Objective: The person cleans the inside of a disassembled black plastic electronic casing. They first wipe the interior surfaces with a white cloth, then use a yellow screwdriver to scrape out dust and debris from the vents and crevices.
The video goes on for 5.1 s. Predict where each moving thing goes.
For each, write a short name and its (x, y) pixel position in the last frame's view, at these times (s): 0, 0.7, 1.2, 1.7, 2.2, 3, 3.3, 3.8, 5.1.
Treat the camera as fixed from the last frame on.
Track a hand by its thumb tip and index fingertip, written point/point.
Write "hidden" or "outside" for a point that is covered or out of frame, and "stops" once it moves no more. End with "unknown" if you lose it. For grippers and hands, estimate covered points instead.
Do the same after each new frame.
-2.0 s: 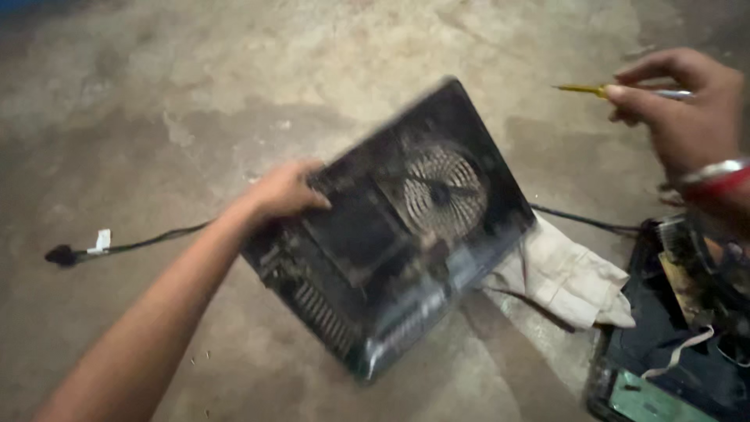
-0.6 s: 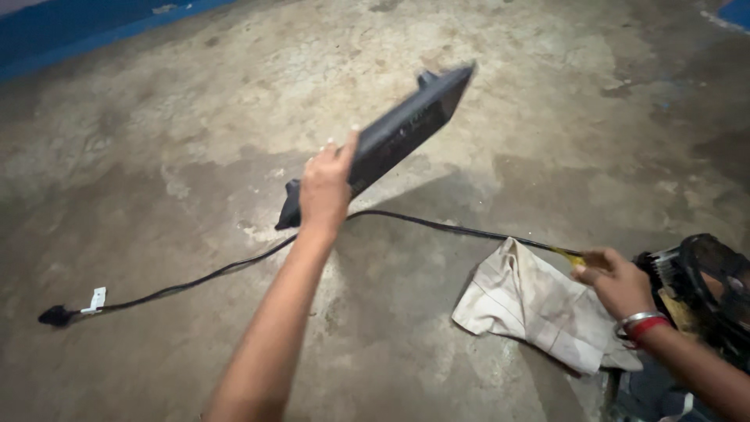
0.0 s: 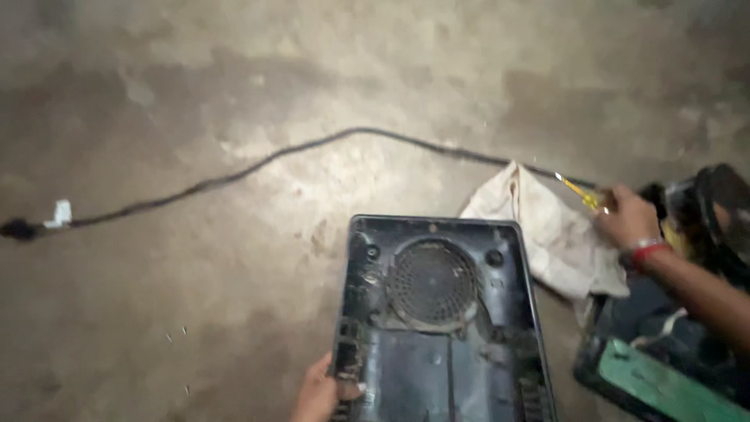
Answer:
black plastic casing with round vent: (439, 340) (441, 374) (440, 378) (443, 379) (427, 355) (436, 383) stops
white cloth: (551, 232) (551, 232) (551, 232) (507, 216) (412, 273) (409, 330) (409, 349) (414, 326) (420, 339)
yellow screwdriver: (584, 195) (562, 193) (559, 189) (502, 193) stops
left hand: (362, 388)/(360, 356) (360, 384)/(355, 370) (353, 330)/(354, 314) (363, 335)/(347, 312) (408, 279)/(420, 234) (413, 343)/(428, 310) (429, 389)/(442, 353) (445, 346)/(451, 304) (438, 346)/(450, 320)
right hand: (599, 213)/(604, 192) (580, 215)/(589, 195) (587, 206)/(600, 189) (559, 207)/(547, 198) (441, 273)/(427, 261) (508, 310)/(502, 309) (507, 312)/(510, 313) (501, 312)/(507, 315) (509, 310)/(508, 290)

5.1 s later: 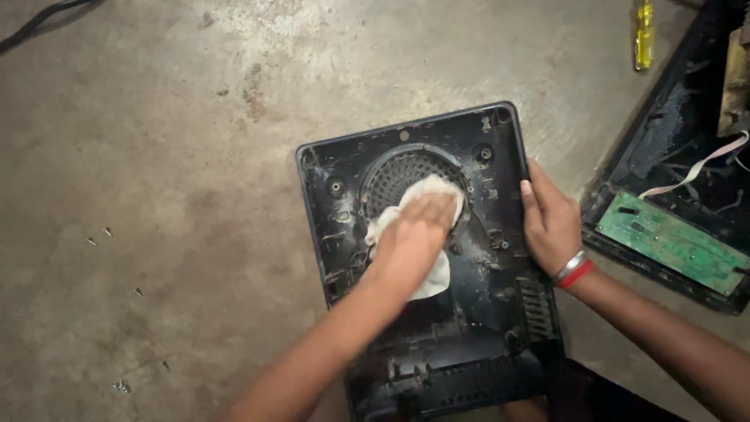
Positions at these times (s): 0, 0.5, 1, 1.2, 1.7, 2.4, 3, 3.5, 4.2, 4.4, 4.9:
black plastic casing with round vent: (429, 267) (432, 266) (424, 275) (426, 272) (420, 264) (430, 268) (512, 215) (462, 242) (454, 230) (455, 226) (444, 235)
white cloth: (416, 234) (385, 250) (472, 231) (555, 121) (522, 215) (551, 230) (424, 113) (541, 42) (522, 156) (527, 155) (609, 134)
left hand: (435, 230)/(451, 199) (365, 197)/(388, 171) (424, 224)/(426, 201) (334, 166)/(303, 137) (322, 166)/(315, 144) (311, 156)/(318, 132) (304, 207)/(323, 206) (299, 229)/(313, 234) (376, 193)/(363, 169) (361, 188)/(348, 165) (386, 159)/(375, 133)
right hand: (527, 185)/(530, 158) (527, 185)/(533, 153) (491, 214)/(469, 193) (563, 130)/(554, 98) (531, 263)/(490, 243) (527, 236)/(540, 209) (421, 124)/(405, 133) (537, 73)/(529, 23) (532, 151)/(544, 92) (545, 146)/(541, 109) (683, 109)/(706, 93)

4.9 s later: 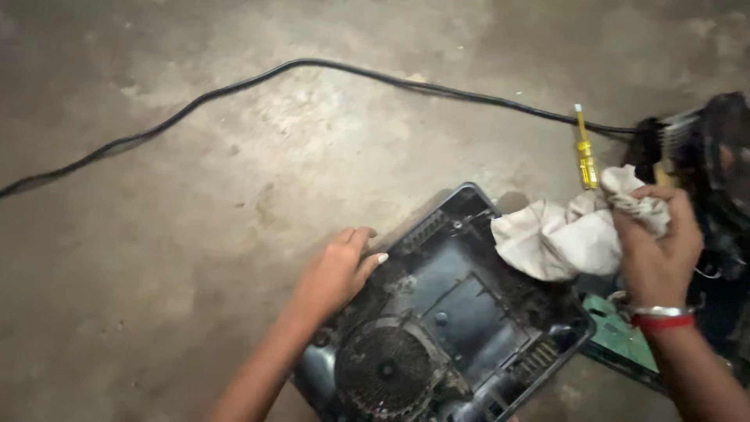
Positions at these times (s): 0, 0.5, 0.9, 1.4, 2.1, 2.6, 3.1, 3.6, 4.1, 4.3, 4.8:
black plastic casing with round vent: (436, 328) (459, 313) (453, 322) (450, 325) (455, 328) (455, 328) (452, 314) (450, 316) (449, 309) (449, 308) (448, 321)
white cloth: (574, 232) (623, 228) (543, 218) (563, 244) (455, 262) (377, 308) (386, 313) (396, 302) (393, 301) (393, 301) (393, 309)
yellow screwdriver: (585, 150) (585, 150) (585, 150) (585, 150) (585, 150) (585, 150) (563, 157) (548, 171) (514, 159) (533, 181) (508, 165)
left hand: (382, 259)/(372, 237) (376, 256)/(395, 229) (381, 264)/(396, 244) (374, 261)/(391, 237) (454, 305)/(441, 223) (375, 304)/(351, 246) (361, 292)/(395, 261) (415, 259)/(410, 221) (402, 251)/(412, 228) stops
right hand: (621, 214)/(634, 202) (619, 240)/(636, 221) (515, 254)/(527, 206) (553, 285)/(541, 262) (450, 253)/(448, 229) (575, 165)/(607, 152) (584, 175)/(585, 173) (575, 161)/(574, 151) (503, 153)/(525, 133) (536, 171)/(560, 161) (509, 161)/(520, 145)

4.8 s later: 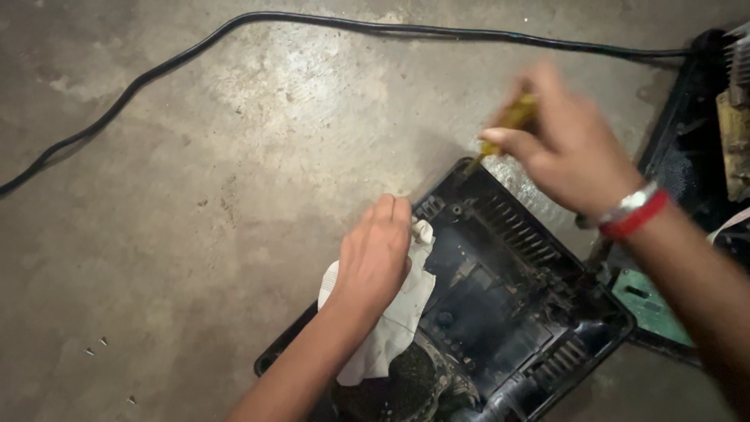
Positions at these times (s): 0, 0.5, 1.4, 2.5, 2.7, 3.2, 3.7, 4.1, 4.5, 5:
black plastic casing with round vent: (448, 316) (445, 312) (457, 329) (444, 327) (431, 338) (425, 347) (422, 343) (417, 344) (416, 342) (415, 352)
white cloth: (387, 307) (388, 303) (404, 293) (374, 381) (358, 394) (315, 320) (339, 326) (338, 332) (340, 330) (345, 326)
yellow screwdriver: (504, 127) (536, 132) (564, 251) (549, 220) (527, 250) (549, 234) (433, 230) (422, 211) (407, 214) (418, 227)
left hand: (393, 243)/(402, 219) (396, 242)/(403, 215) (422, 229)/(427, 223) (331, 349)/(328, 330) (319, 372)/(317, 352) (300, 240)/(298, 195) (358, 258)/(364, 211) (385, 294)/(362, 209) (389, 298)/(363, 209) (391, 297)/(372, 221)
right hand: (504, 122)/(516, 100) (522, 121)/(559, 99) (537, 207)/(557, 190) (576, 193)/(576, 196) (560, 219)/(558, 222) (586, 207)/(603, 201) (464, 218)/(476, 200) (475, 203)/(483, 184) (441, 219)/(446, 203) (440, 217)/(443, 215)

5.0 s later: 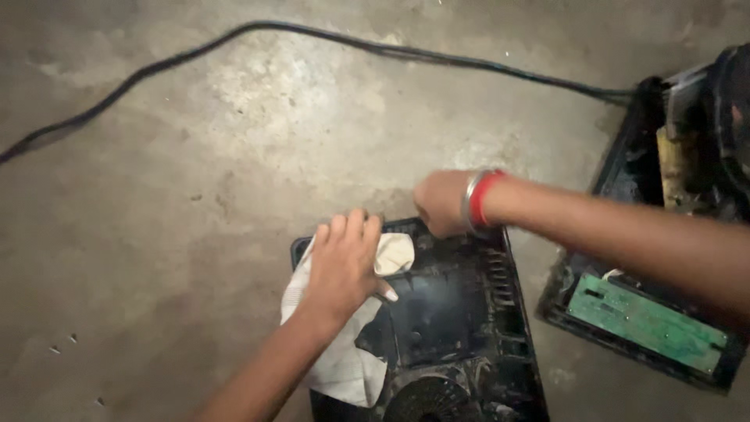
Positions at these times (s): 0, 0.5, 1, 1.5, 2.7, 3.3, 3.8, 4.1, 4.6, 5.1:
black plastic casing with round vent: (416, 346) (415, 331) (417, 328) (407, 323) (417, 332) (422, 333) (415, 323) (416, 318) (419, 328) (419, 333)
yellow screwdriver: (457, 229) (451, 239) (456, 245) (464, 285) (453, 244) (464, 250) (466, 232) (452, 225) (444, 226) (442, 223)
right hand: (437, 222)/(439, 220) (459, 247)/(449, 242) (457, 264)/(457, 253) (472, 282)/(463, 280) (459, 245)/(463, 241) (469, 261)/(474, 256) (468, 242)/(472, 223) (451, 236)/(454, 222) (458, 231)/(457, 224) (455, 238)/(457, 238)

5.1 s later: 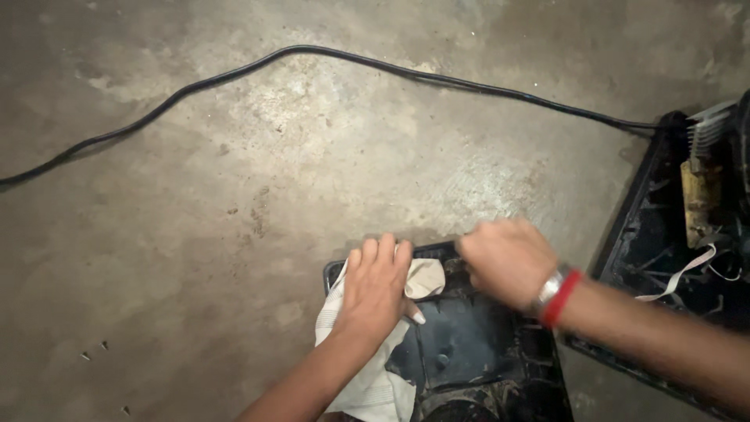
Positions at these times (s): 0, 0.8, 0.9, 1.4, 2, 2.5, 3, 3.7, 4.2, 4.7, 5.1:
yellow screwdriver: (472, 248) (469, 243) (472, 246) (487, 260) (462, 242) (475, 248) (490, 256) (474, 264) (468, 262) (462, 260) hidden
left hand: (415, 313)/(408, 252) (411, 313)/(404, 255) (411, 311)/(404, 254) (412, 312)/(403, 251) (409, 310)/(402, 255) (408, 312)/(401, 253) (410, 305)/(406, 242) (411, 301)/(409, 243) (392, 294)/(404, 229) (388, 293)/(403, 232) (391, 302)/(403, 234)
right hand: (483, 264)/(484, 264) (475, 239)/(464, 236) (478, 244)/(469, 241) (487, 274)/(487, 263) (467, 246)/(454, 244) (456, 268)/(451, 260) (470, 259)/(481, 254) (479, 271)/(471, 262) (483, 260)/(467, 256) (471, 253)/(459, 251) (467, 248)/(462, 254)

